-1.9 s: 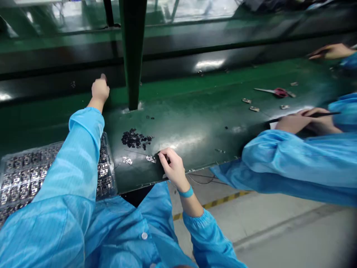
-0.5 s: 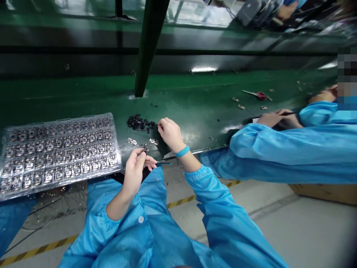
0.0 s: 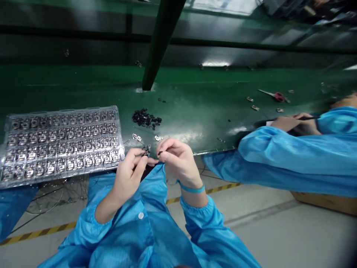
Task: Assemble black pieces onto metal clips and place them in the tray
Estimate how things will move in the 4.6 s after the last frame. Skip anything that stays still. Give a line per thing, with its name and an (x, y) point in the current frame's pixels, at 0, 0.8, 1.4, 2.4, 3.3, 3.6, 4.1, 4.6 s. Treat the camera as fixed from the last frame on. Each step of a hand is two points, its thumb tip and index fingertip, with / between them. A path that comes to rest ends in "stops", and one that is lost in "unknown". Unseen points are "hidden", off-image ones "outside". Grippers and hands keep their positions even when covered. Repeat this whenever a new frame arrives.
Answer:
small metal clip: (146, 150) (141, 152) (142, 157) (144, 158) (144, 157) (143, 157) (144, 161) (140, 159)
small black piece: (160, 153) (145, 149) (144, 155) hidden hidden hidden hidden hidden
left hand: (149, 156)/(145, 156) (142, 158)/(142, 158) (141, 159)/(142, 165) (142, 162)/(143, 166) (142, 160)/(142, 165) (143, 161)/(142, 167) (144, 165)/(143, 170) (138, 164)/(137, 172)
right hand: (158, 154)/(162, 154) (144, 148)/(150, 151) (142, 155)/(147, 155) (143, 152)/(144, 154) (146, 154)/(145, 158) (143, 155)/(146, 159) (142, 155)/(145, 160) (148, 150)/(142, 158)

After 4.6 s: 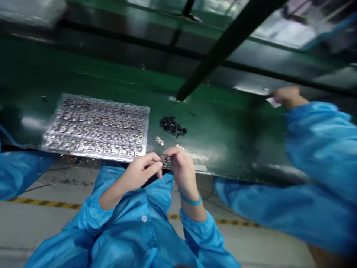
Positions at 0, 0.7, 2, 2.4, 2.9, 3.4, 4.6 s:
small metal clip: (166, 159) (89, 101) hidden hidden hidden hidden hidden
small metal clip: (160, 141) (160, 141) (160, 141) (158, 139) (162, 141) hidden (199, 144)
small black piece: hidden hidden hidden (187, 139) (195, 143) (195, 145) (205, 143)
left hand: (165, 163)/(160, 171) (91, 106)/(85, 111) (136, 116)/(131, 117) (155, 139)/(156, 137) (160, 138)/(158, 137) (166, 145)/(162, 144) (191, 144)/(183, 149)
right hand: (177, 153)/(167, 159) (198, 147)/(193, 151) (178, 134)/(180, 136) (185, 139)/(184, 141) (195, 143)/(193, 143) (194, 144)/(192, 145) (213, 142)/(205, 148)

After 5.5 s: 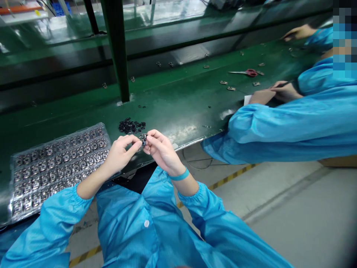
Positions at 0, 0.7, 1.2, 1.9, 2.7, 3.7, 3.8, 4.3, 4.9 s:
small metal clip: (143, 140) (143, 146) (144, 145) (138, 168) (134, 156) (132, 159) (128, 160) (60, 154) hidden
small black piece: (146, 136) (144, 142) (146, 141) (141, 146) (136, 152) hidden hidden hidden hidden
left hand: (141, 141)/(139, 149) (143, 147)/(138, 155) (141, 147)/(140, 154) (128, 167)/(130, 170) (133, 157)/(128, 169) (133, 164)/(129, 171) (125, 165)/(122, 172) (62, 152)/(57, 159) (65, 124)/(63, 128)
right hand: (147, 136)/(148, 138) (145, 142)/(147, 144) (147, 139)/(147, 142) (152, 160)/(138, 159) (137, 151)/(138, 153) (131, 158)/(133, 160) (131, 157)/(128, 157) (154, 134)/(154, 136) (154, 135)/(154, 140)

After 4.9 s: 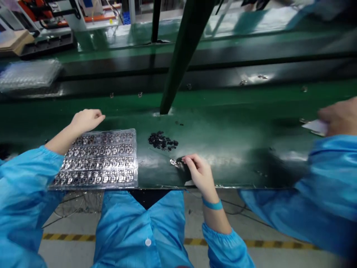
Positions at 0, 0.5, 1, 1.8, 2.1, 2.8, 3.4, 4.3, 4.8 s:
small metal clip: (140, 95) (138, 90) (135, 85) (143, 172) (159, 183) (181, 192) (173, 182) stops
small black piece: hidden hidden hidden hidden (186, 155) (186, 154) (175, 180) (173, 183) (172, 182)
left hand: (104, 118)/(101, 120) (144, 88)/(136, 91) (137, 88)/(135, 88) (143, 177)/(140, 174) (158, 186)/(157, 184) (182, 196)/(178, 195) (172, 186)/(170, 185) stops
right hand: (186, 156)/(182, 161) (195, 151)/(189, 157) (190, 151)/(187, 157) (174, 148)/(171, 150) (190, 155)/(185, 158) (187, 153)/(186, 155) (174, 181)/(178, 181) (172, 182)/(176, 184) (171, 182)/(172, 183)

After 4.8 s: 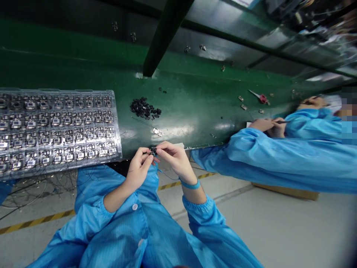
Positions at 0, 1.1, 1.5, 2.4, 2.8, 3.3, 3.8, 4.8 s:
small metal clip: (153, 151) (159, 155) (157, 158) (79, 127) (56, 113) (55, 111) hidden hidden
left hand: (155, 154)/(151, 154) (161, 157)/(155, 158) (165, 160)/(158, 160) (83, 131)/(79, 134) (59, 106)/(55, 110) (58, 110)/(57, 119) (35, 116)/(36, 105) (81, 26)/(66, 25)
right hand: (156, 150)/(154, 151) (165, 149)/(160, 157) (162, 151)/(160, 157) (178, 134)/(174, 138) (176, 132)/(174, 136) (173, 133)/(171, 138) (172, 134)/(169, 139) (169, 132)/(164, 140)

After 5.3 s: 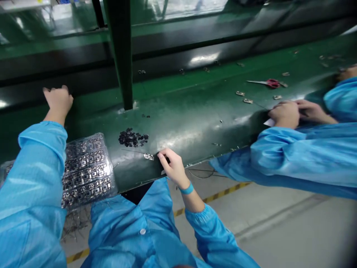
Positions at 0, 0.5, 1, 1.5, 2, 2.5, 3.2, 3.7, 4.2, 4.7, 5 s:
small metal clip: hidden (39, 161) (112, 181) (121, 176) (127, 177) (133, 177) (132, 166) (133, 171) (132, 173) (132, 173) (129, 173)
small black piece: hidden hidden (142, 143) (140, 156) (138, 154) (139, 154) (139, 167) (135, 171) (136, 170) (140, 173) (140, 175)
left hand: (76, 94)/(69, 95) (53, 172)/(52, 176) (109, 187)/(112, 189) (120, 182)/(122, 189) (123, 183)/(126, 187) (128, 181)/(131, 186) (132, 168)/(133, 168) (133, 172)/(135, 168) (131, 172)/(132, 174) (129, 173)/(132, 174) (125, 172)/(128, 173)
right hand: (159, 154)/(159, 159) (144, 141)/(143, 143) (142, 144)/(143, 145) (137, 157)/(140, 158) (140, 156)/(137, 154) (140, 156)/(137, 155) (136, 168)/(141, 163) (134, 172)/(139, 168) (134, 171)/(139, 168) (137, 174)/(139, 170) (137, 174)/(139, 172)

